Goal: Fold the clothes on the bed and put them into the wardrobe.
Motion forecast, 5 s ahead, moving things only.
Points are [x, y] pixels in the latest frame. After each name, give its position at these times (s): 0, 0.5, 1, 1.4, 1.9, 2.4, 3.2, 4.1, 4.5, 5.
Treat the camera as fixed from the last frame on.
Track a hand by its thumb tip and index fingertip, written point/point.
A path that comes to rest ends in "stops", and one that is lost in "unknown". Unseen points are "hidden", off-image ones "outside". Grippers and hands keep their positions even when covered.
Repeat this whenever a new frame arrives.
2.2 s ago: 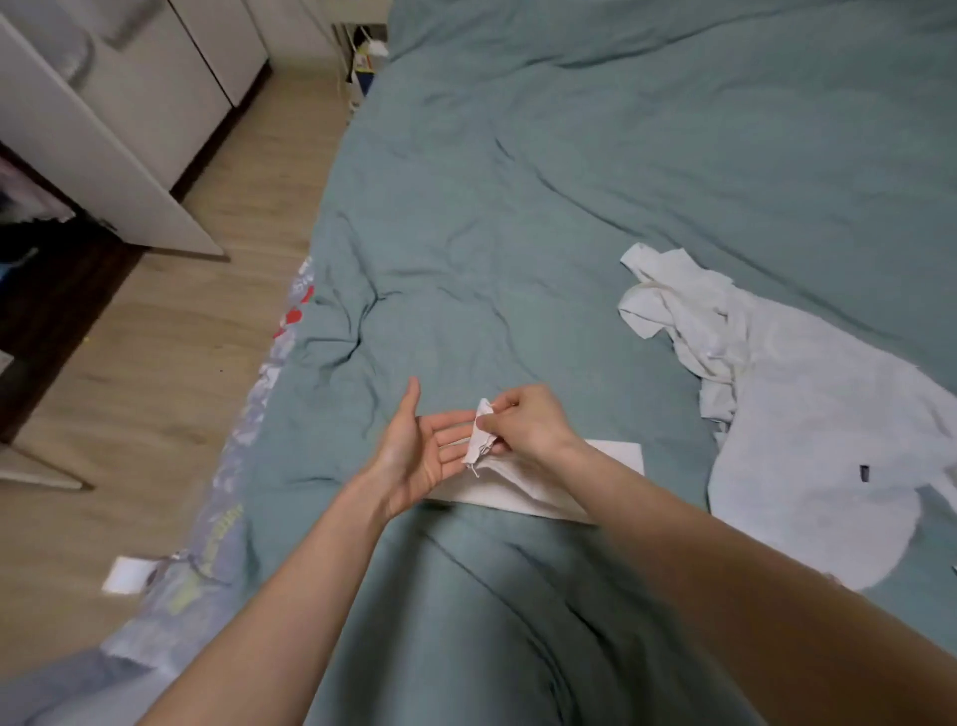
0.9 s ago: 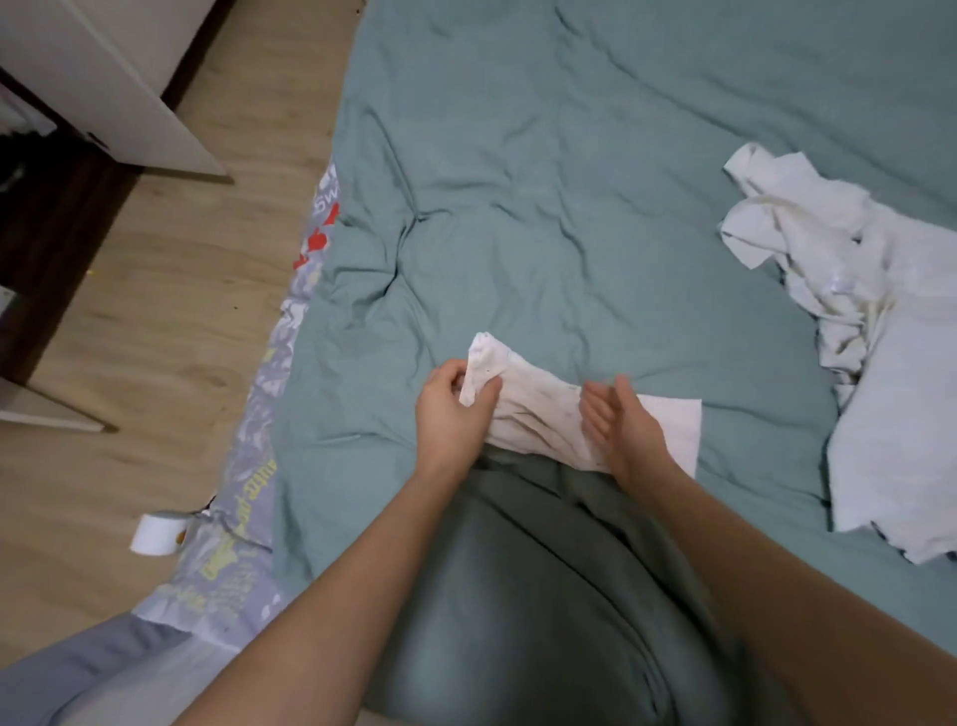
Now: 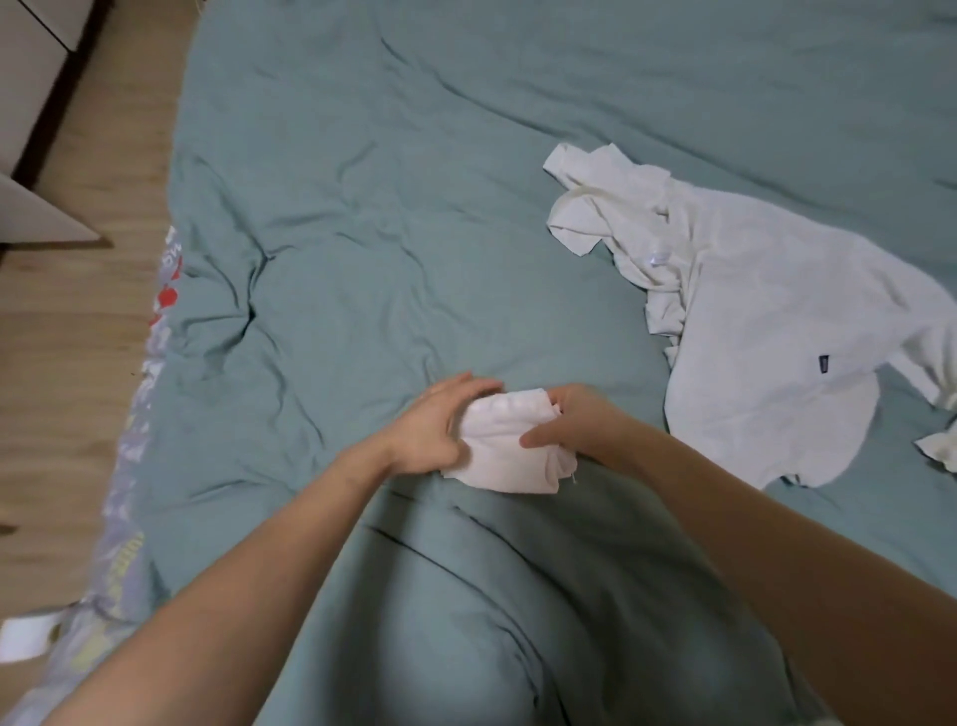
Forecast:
small white folded garment: [510, 442] [492, 432] [461, 422] [231, 464] hidden hidden outside hidden hidden outside
left hand: [455, 448]/[496, 391] [465, 413]/[433, 419] [411, 397]/[382, 405] [29, 463]/[21, 449] unknown
right hand: [529, 446]/[520, 425] [515, 425]/[529, 421] [477, 412]/[515, 386] [210, 426]/[228, 409] unknown

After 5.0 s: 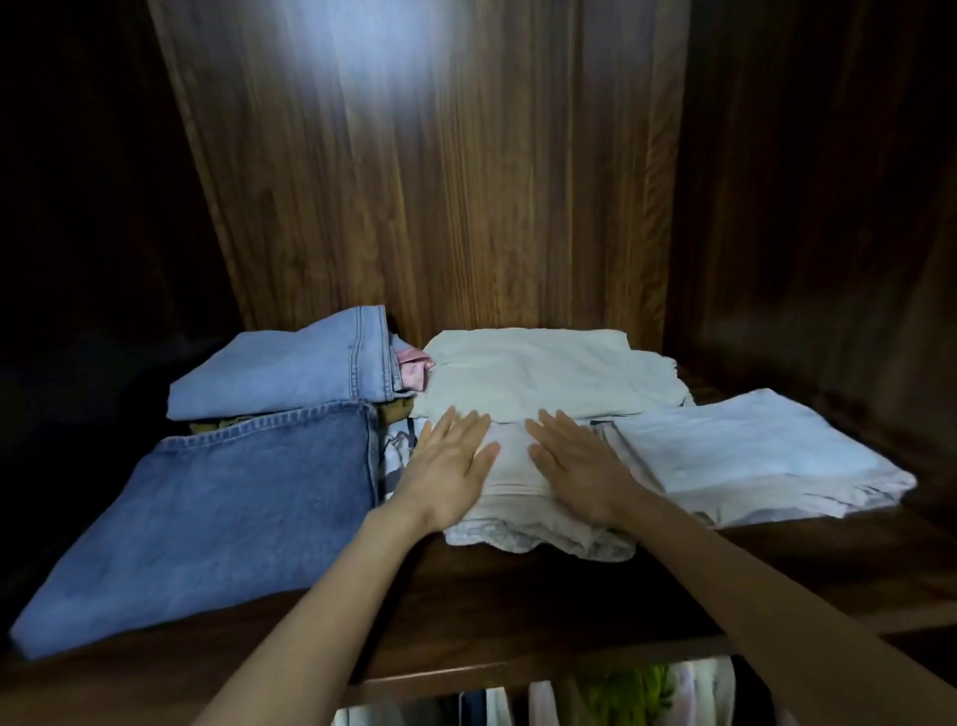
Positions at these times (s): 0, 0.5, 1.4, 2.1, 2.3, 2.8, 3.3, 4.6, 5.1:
small white folded garment: [511, 467] [567, 483] hidden hidden hidden hidden hidden hidden hidden
left hand: [493, 444]/[486, 411] [330, 532]/[315, 522] unknown
right hand: [531, 447]/[527, 418] [444, 507]/[428, 504] unknown

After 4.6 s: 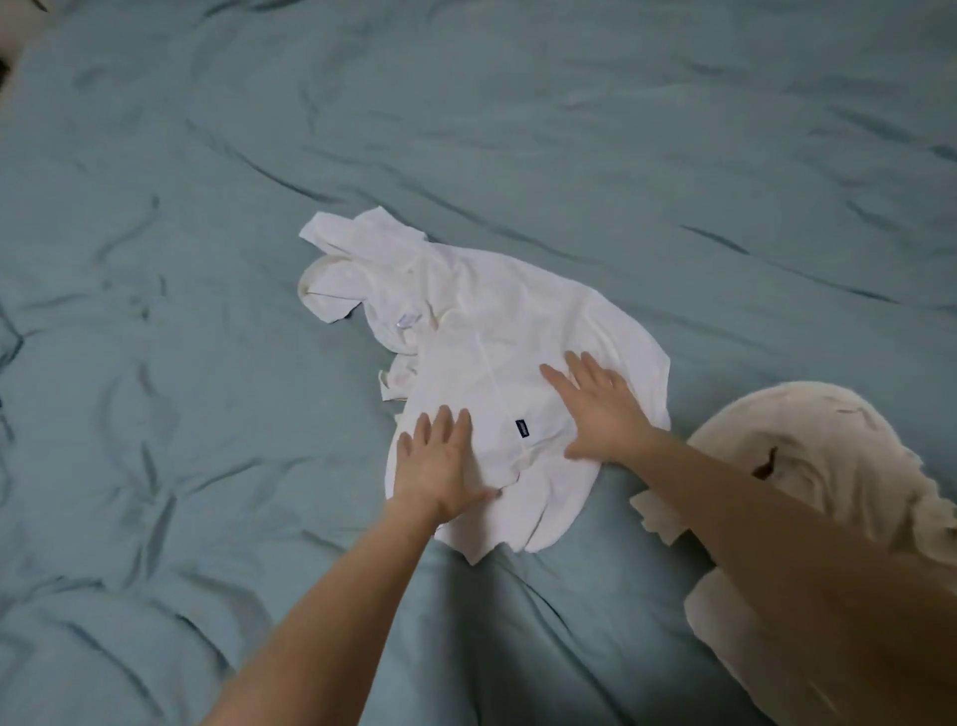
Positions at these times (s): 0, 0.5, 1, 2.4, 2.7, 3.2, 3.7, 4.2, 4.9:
white shirt with teal lettering: [493, 359] [469, 345] [199, 572] [29, 615] outside outside [39, 304] [103, 442] outside
left hand: [494, 486]/[461, 406] [400, 397]/[407, 434] outside outside outside unknown
right hand: [568, 444]/[550, 364] [532, 370]/[512, 367] outside [211, 478]/[186, 475] outside unknown

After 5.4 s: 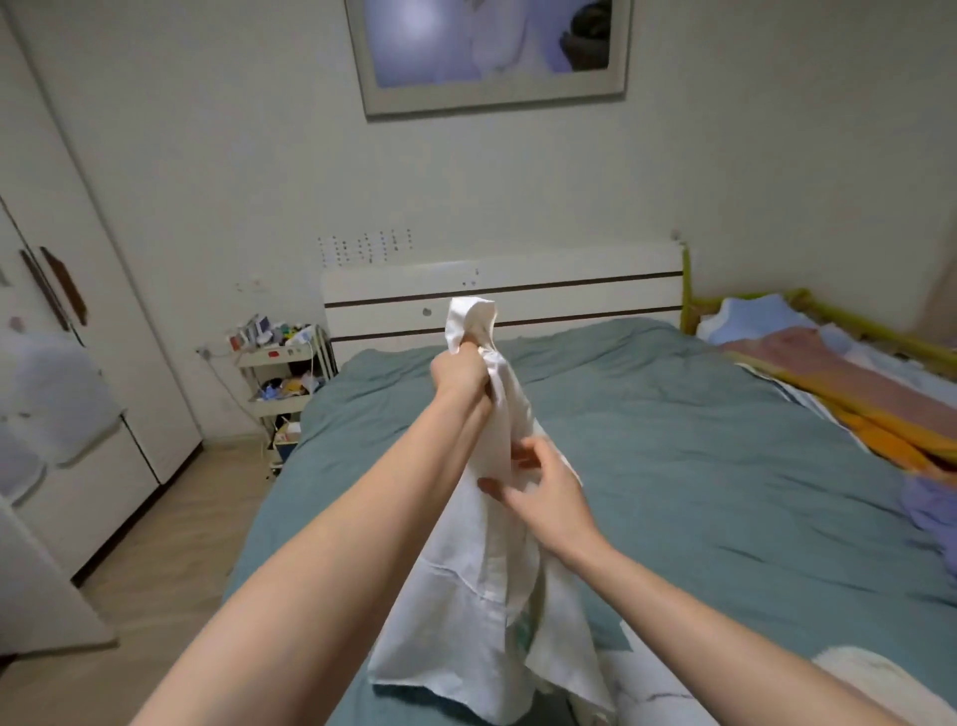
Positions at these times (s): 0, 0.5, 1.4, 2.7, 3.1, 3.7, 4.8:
white shirt with teal lettering: [486, 546] [523, 568] [511, 407] [452, 712] outside [488, 704] [472, 720]
left hand: [471, 343]/[476, 351] [384, 366]/[386, 358] [404, 305]/[401, 318] outside outside [588, 683]/[589, 694] outside
right hand: [474, 482]/[505, 462] [586, 451]/[597, 482] [602, 287]/[594, 293] outside outside [630, 696]/[623, 693] outside

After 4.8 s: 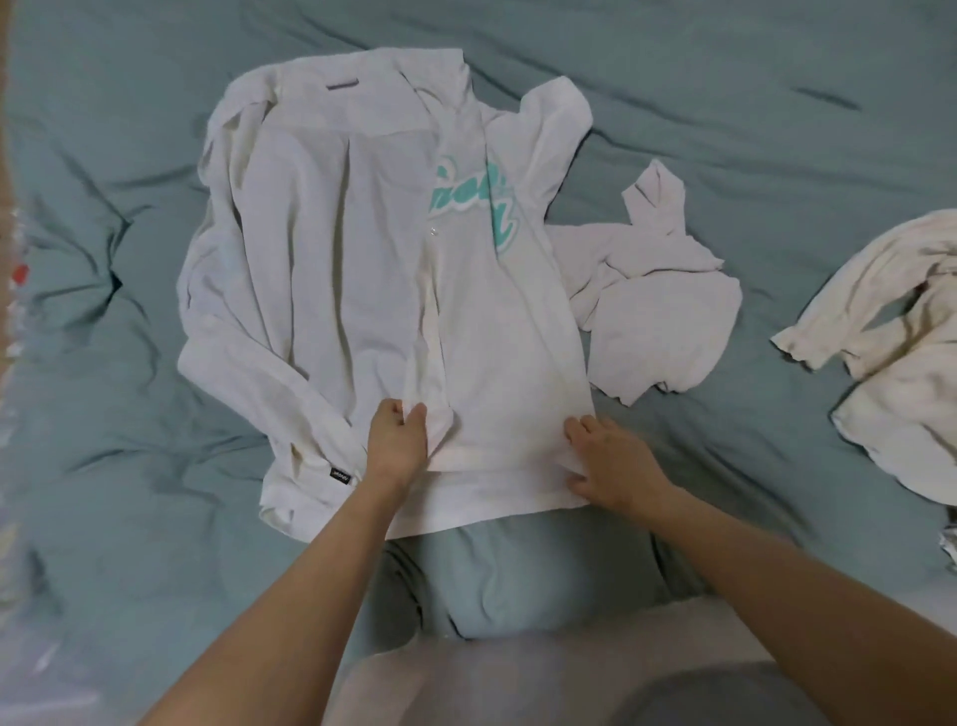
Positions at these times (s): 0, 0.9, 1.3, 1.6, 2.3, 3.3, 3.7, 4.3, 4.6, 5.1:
white shirt with teal lettering: [411, 299] [407, 314] [394, 317] [421, 328] [413, 235] [434, 244] [440, 233] [439, 230] [437, 229] [419, 222]
left hand: [416, 404]/[415, 416] [398, 460]/[394, 465] [371, 475]/[365, 480] [421, 256]/[416, 264] [456, 113]/[449, 94] [395, 69]/[407, 67] [443, 72]/[450, 70] [453, 10]/[449, 17] [453, 35]/[448, 34] [429, 83]/[437, 70]
right hand: [571, 470]/[565, 428] [629, 481]/[622, 486] [610, 454]/[601, 455] [579, 243]/[573, 258] [601, 84]/[609, 96] [503, 81]/[506, 80] [518, 103]/[511, 93] [508, 116]/[534, 97] [512, 109]/[522, 99] [474, 63]/[487, 70]

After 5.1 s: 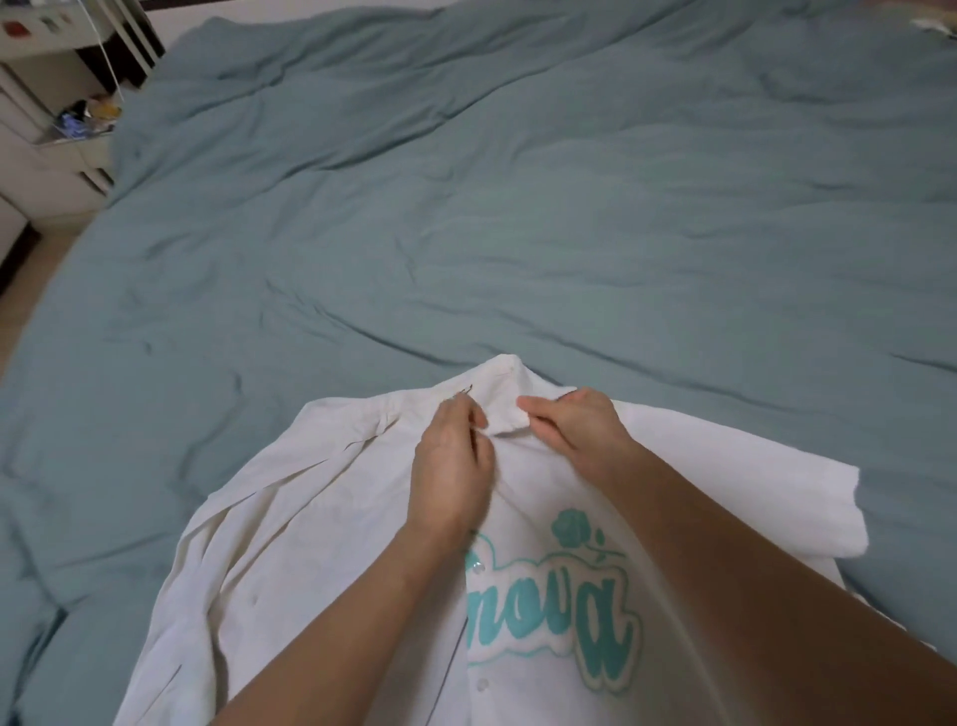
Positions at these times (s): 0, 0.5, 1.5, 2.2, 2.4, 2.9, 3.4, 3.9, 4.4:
white shirt with teal lettering: [467, 659] [460, 628] [460, 641] [428, 658] [450, 648] [472, 640] [457, 711] outside outside
left hand: [469, 435]/[479, 425] [402, 402]/[412, 375] [266, 488]/[245, 494] [306, 434]/[308, 420] [389, 476]/[397, 482] [372, 476]/[341, 424] [237, 533]/[235, 555] outside outside
right hand: [522, 398]/[539, 405] [494, 375]/[495, 359] [345, 416]/[324, 417] [337, 350]/[328, 350] [377, 387]/[374, 355] [391, 375]/[378, 379] [278, 603]/[284, 575] [380, 560]/[373, 534] outside

